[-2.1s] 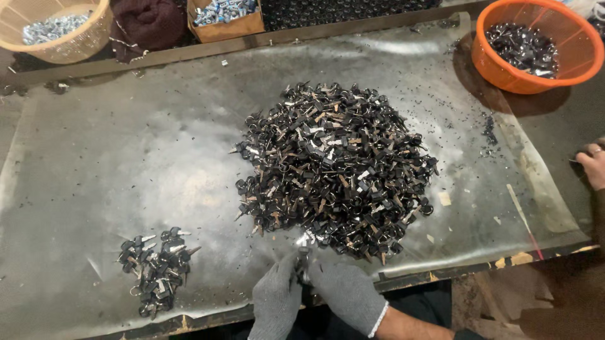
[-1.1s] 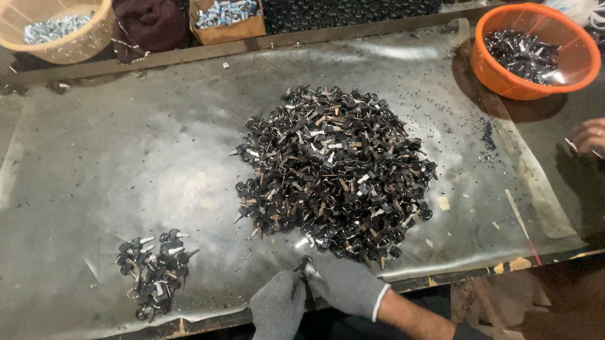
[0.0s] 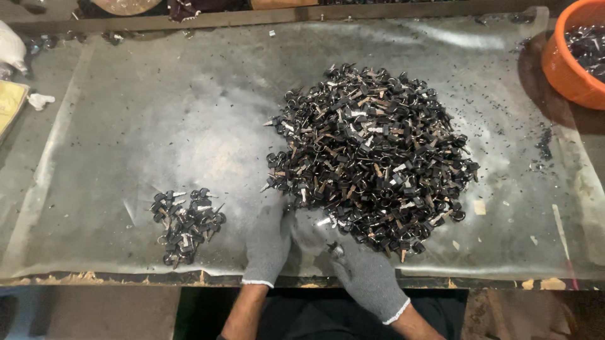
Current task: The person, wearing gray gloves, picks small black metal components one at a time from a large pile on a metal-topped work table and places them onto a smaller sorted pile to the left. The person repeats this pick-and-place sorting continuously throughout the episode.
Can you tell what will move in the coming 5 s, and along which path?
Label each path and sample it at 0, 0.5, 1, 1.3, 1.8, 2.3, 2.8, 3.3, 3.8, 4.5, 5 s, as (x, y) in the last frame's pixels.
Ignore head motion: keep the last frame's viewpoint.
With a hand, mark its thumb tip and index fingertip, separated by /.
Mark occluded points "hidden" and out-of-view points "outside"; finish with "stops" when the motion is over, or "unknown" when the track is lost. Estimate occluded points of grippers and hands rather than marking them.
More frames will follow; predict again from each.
small metal hand tool: (337, 251) (367, 255) (348, 262) (355, 284) (346, 262) (350, 259) (355, 265) (341, 258) (333, 255) (332, 258) (333, 251)
black-headed keys on a ring: hidden (355, 262) (340, 257) (346, 274) (342, 268) (337, 256) (334, 252) (331, 248) (329, 247) (326, 251) (327, 253)
left hand: (288, 219)/(282, 200) (348, 276)/(351, 260) (325, 262)/(330, 243) (339, 278)/(328, 259) (337, 273)/(338, 267) (336, 267)/(325, 245) (353, 245)/(339, 235) (325, 256)/(323, 244) (322, 260)/(321, 251) (317, 257)/(320, 237) (318, 259)/(318, 248)
right hand: (335, 264)/(340, 238) (355, 274)/(351, 244) (348, 278)/(357, 261) (354, 296)/(360, 275) (358, 281)/(359, 269) (349, 269)/(356, 266) (358, 278)/(358, 251) (338, 268)/(341, 237) (343, 263)/(342, 246) (342, 265)/(343, 253) (336, 260)/(339, 242)

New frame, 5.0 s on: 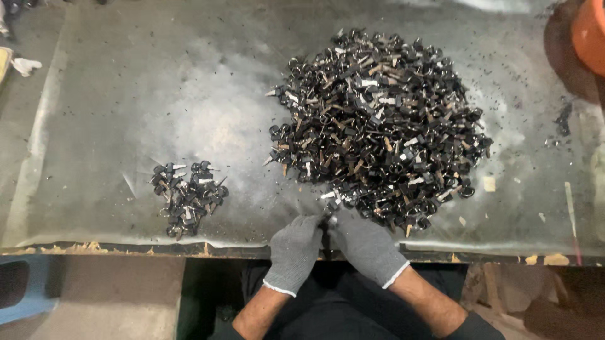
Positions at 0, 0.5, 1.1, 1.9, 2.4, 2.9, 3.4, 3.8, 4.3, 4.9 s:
small metal hand tool: (333, 221) (334, 230) (334, 232) (341, 236) (340, 238) (336, 235) (334, 235) (341, 224) (339, 228) (334, 212)
left hand: (317, 229)/(317, 218) (315, 228)/(309, 229) (326, 201)/(324, 190) (321, 221)/(318, 212) (328, 220)/(328, 212) (334, 210)/(339, 199) (334, 199)/(341, 191) (303, 200)/(300, 191) (318, 216)/(305, 203) (318, 219)/(321, 209)
right hand: (336, 230)/(339, 212) (333, 243)/(335, 234) (337, 246)/(344, 231) (340, 244)/(347, 233) (343, 246)/(343, 221) (338, 247)/(349, 240) (333, 245)/(336, 223) (338, 237)/(353, 227) (336, 239)/(349, 229) (339, 226)/(347, 216)

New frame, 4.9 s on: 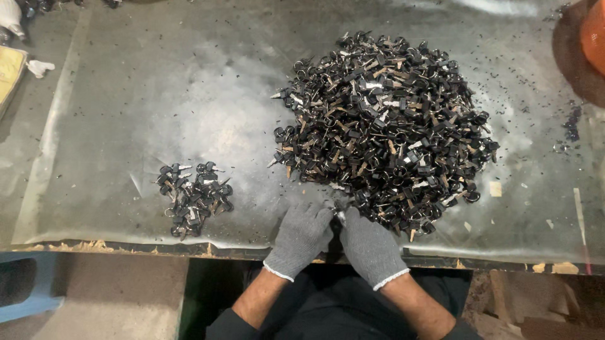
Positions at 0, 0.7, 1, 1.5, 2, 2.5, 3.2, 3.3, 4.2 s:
small metal hand tool: (341, 217) (348, 223) (338, 224) (335, 223) (341, 227) (338, 225) (351, 224) (345, 230) hidden
right hand: (346, 231)/(354, 221) (346, 238)/(355, 222) (332, 235)/(343, 227) (338, 233)/(346, 231) (337, 241)/(343, 228) (343, 240)/(346, 229) (350, 237)/(361, 231) (346, 243)/(355, 236) (344, 232)/(345, 227)

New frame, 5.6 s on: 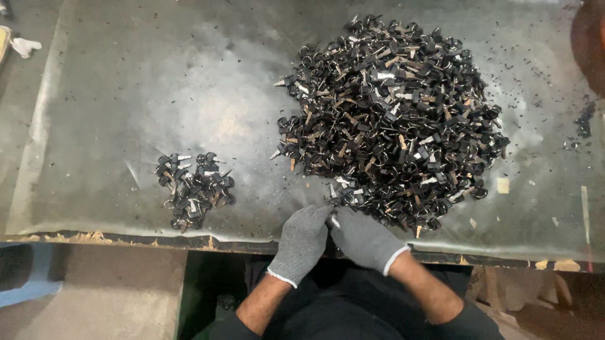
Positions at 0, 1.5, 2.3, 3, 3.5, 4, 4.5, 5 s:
small metal hand tool: (335, 222) (346, 229) (342, 237) (342, 224) (343, 225) (340, 218) (341, 216) (346, 224)
black-headed keys on a ring: (330, 217) (337, 223) (226, 211) stops
left hand: (321, 224)/(331, 208) (326, 228)/(321, 228) (345, 204)/(339, 193) (329, 216)/(328, 206) (324, 221)/(321, 205) (323, 222)/(324, 217) (324, 223)/(325, 219) (325, 222)/(327, 210)
right hand: (336, 231)/(342, 223) (357, 239)/(353, 216) (346, 250)/(349, 228) (341, 238)/(350, 224) (343, 236)/(352, 221) (352, 227)/(347, 206) (354, 229)/(350, 212) (341, 231)/(346, 224)

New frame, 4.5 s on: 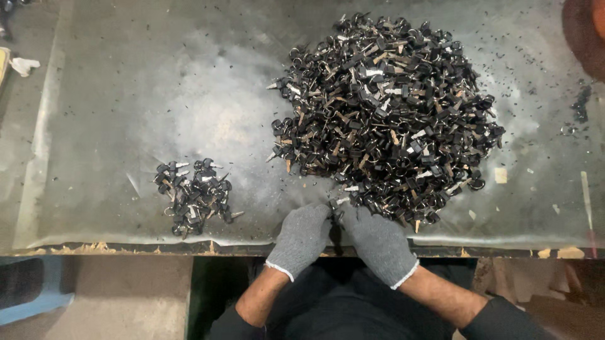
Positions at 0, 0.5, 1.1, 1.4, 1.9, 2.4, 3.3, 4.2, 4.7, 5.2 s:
black-headed keys on a ring: (336, 210) (334, 211) (334, 205) (335, 206) (333, 206) (337, 209) (332, 205) (335, 210) (332, 216) (313, 212)
left hand: (326, 223)/(326, 218) (327, 222)/(327, 209) (322, 230)/(328, 217) (321, 228)/(326, 211) (325, 227)/(321, 207) (329, 231)/(326, 229) (328, 220)/(324, 211) (322, 222)/(329, 204) (321, 225)/(318, 220) (310, 225)/(307, 226)
right hand: (355, 227)/(351, 211) (342, 230)/(348, 223) (341, 227)/(342, 200) (342, 228)/(342, 195) (342, 222)/(346, 200) (340, 236)/(346, 226) (339, 227)/(347, 216) (345, 231)/(347, 223) (346, 231)/(350, 217) (342, 237)/(340, 207)

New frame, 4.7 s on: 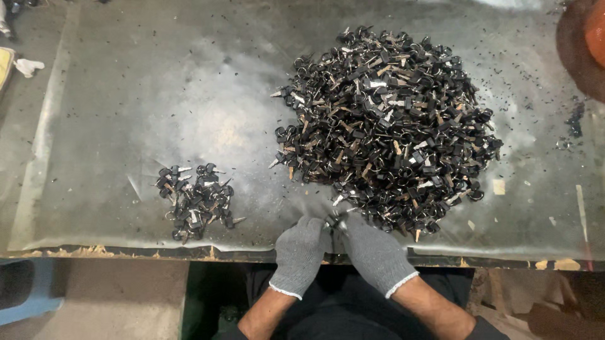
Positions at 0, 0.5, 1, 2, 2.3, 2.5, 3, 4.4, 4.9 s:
black-headed keys on a ring: (333, 222) (315, 217) (236, 191) stops
left hand: (322, 230)/(320, 225) (311, 231)/(309, 231) (332, 222)/(327, 212) (324, 225)/(327, 216) (325, 226)/(328, 216) (324, 226)/(327, 217) (326, 228)/(328, 219) (324, 228)/(317, 227) (326, 231)/(322, 229)
right hand: (347, 238)/(351, 223) (343, 243)/(341, 213) (347, 248)/(352, 232) (338, 234)/(345, 217) (343, 232)/(347, 217) (350, 231)/(352, 199) (342, 229)/(348, 222) (354, 239)/(353, 228) (357, 237)/(358, 217)

